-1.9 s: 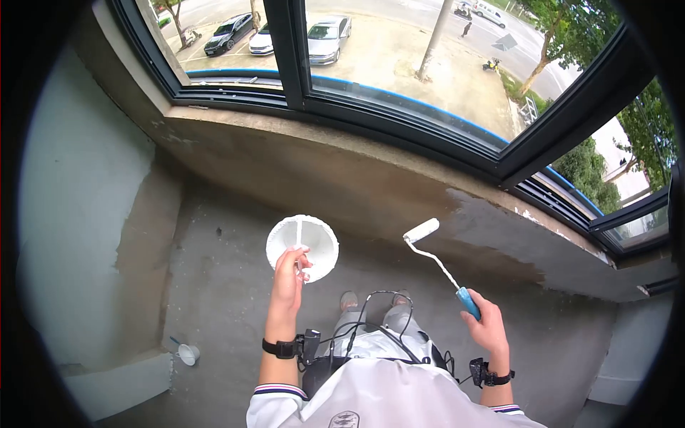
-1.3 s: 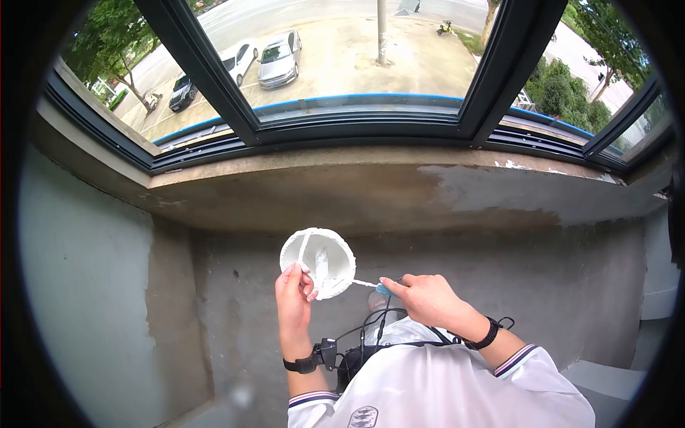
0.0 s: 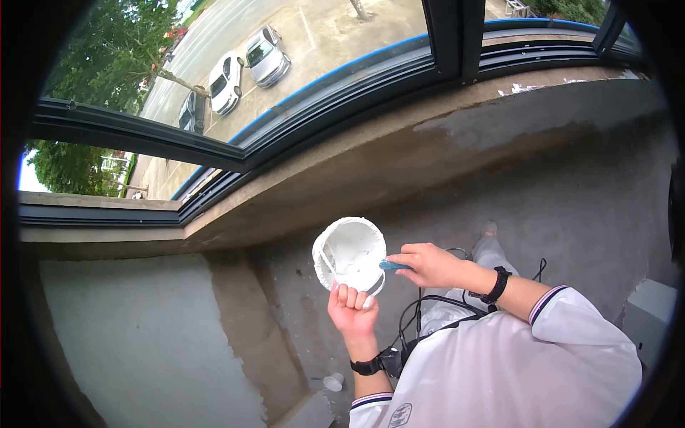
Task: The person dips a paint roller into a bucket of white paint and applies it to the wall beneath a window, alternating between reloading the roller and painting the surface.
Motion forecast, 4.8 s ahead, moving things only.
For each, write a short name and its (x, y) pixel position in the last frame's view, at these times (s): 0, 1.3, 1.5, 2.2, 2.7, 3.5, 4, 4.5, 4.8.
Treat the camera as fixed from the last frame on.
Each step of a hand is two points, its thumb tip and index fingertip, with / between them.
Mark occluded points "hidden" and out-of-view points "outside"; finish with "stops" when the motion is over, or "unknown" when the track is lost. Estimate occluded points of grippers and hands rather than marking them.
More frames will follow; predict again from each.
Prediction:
white paint bucket: (350, 255) (361, 236) (357, 242) (351, 256) (343, 247) (347, 267) (344, 289) (386, 288) (370, 266)
small paint roller with blue handle: (375, 264) (388, 243) (382, 250) (377, 252) (389, 254) (501, 160) (480, 153) (490, 153) (537, 135)
left hand: (335, 283)/(342, 305) (350, 266)/(359, 285) (345, 275)/(352, 295) (320, 281)/(336, 296) (325, 264)/(340, 277) (315, 275)/(323, 284) (313, 303)/(323, 312) (370, 306)/(360, 300) (342, 289)/(346, 284)
right hand: (403, 273)/(391, 261) (420, 256)/(404, 240) (413, 260)/(400, 245) (421, 273)/(402, 253) (437, 268)/(427, 249) (520, 196)/(520, 185) (494, 172)/(494, 168) (499, 175)/(495, 177) (546, 174)/(547, 163)

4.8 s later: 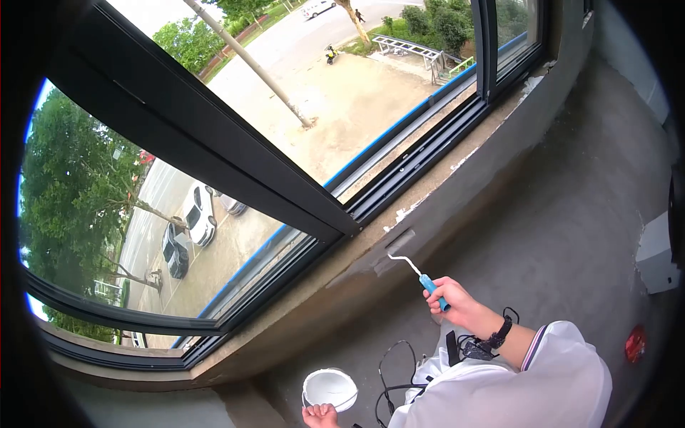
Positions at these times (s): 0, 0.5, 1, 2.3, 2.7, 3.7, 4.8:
white paint bucket: (330, 391) (330, 401) (338, 394) (323, 415) (332, 406) (306, 414) (325, 411)
small paint roller with blue handle: (414, 266) (411, 270) (414, 263) (396, 277) (395, 277) (364, 308) (349, 295)
left hand: (312, 410)/(314, 406) (329, 416)/(311, 409) (318, 414)/(321, 413) (304, 426)/outside outside (292, 422)/outside (309, 425)/(315, 427)
right hand: (430, 299)/(433, 285) (418, 297)/(421, 294) (417, 276)/(421, 278) (400, 292)/(409, 293) (398, 289)/(402, 289) (361, 304)/(360, 306) (346, 294)/(345, 294)

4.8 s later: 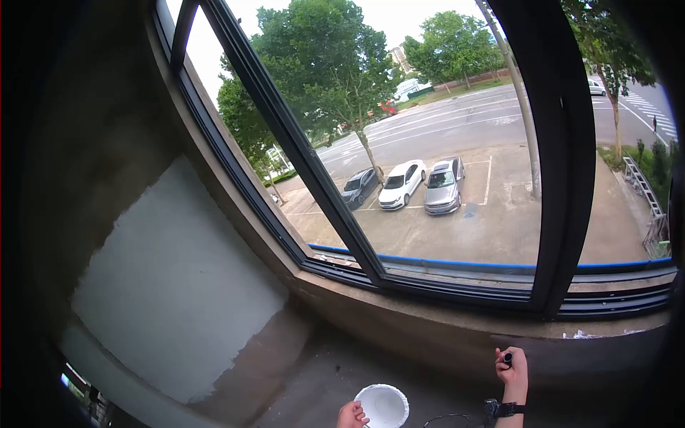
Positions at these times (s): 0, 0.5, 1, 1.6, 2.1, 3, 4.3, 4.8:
small paint roller with blue handle: (505, 355) (522, 368) (513, 369) (513, 360) (519, 355) (511, 358) (525, 368) (521, 358)
left hand: (356, 401)/(357, 407) (359, 396)/(359, 401) (360, 392)/(358, 398) (381, 402)/(383, 404) (380, 404)/(376, 405) (356, 393)/(352, 400) (373, 395)/(379, 399) (368, 398)/(375, 399)
right hand: (505, 352)/(504, 352) (522, 373)/(522, 372) (510, 365)/(508, 367) (513, 358)/(512, 361) (522, 350)/(517, 352) (511, 355)/(510, 358) (513, 373)/(508, 379) (514, 359)/(512, 363)

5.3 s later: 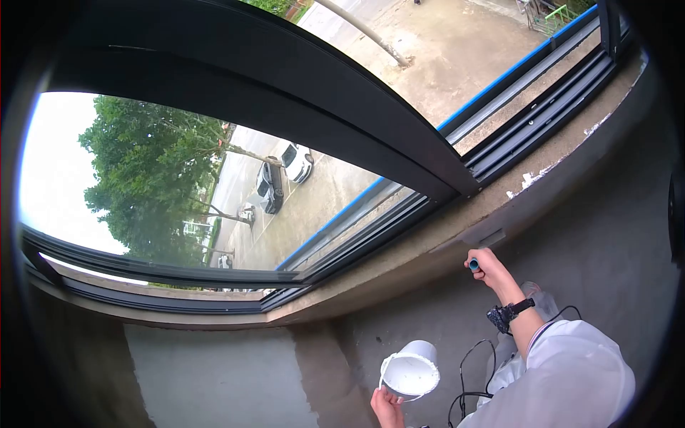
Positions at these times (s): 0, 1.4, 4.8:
white paint bucket: (410, 371) (399, 387) (378, 378)
small paint roller with blue handle: (478, 253) (505, 271) (505, 259)
left hand: (381, 389)/(387, 384) (376, 393)/(382, 392) (352, 400)/(361, 397)
right hand: (470, 258)/(471, 262) (502, 292)/(505, 295) (506, 266)/(509, 279)

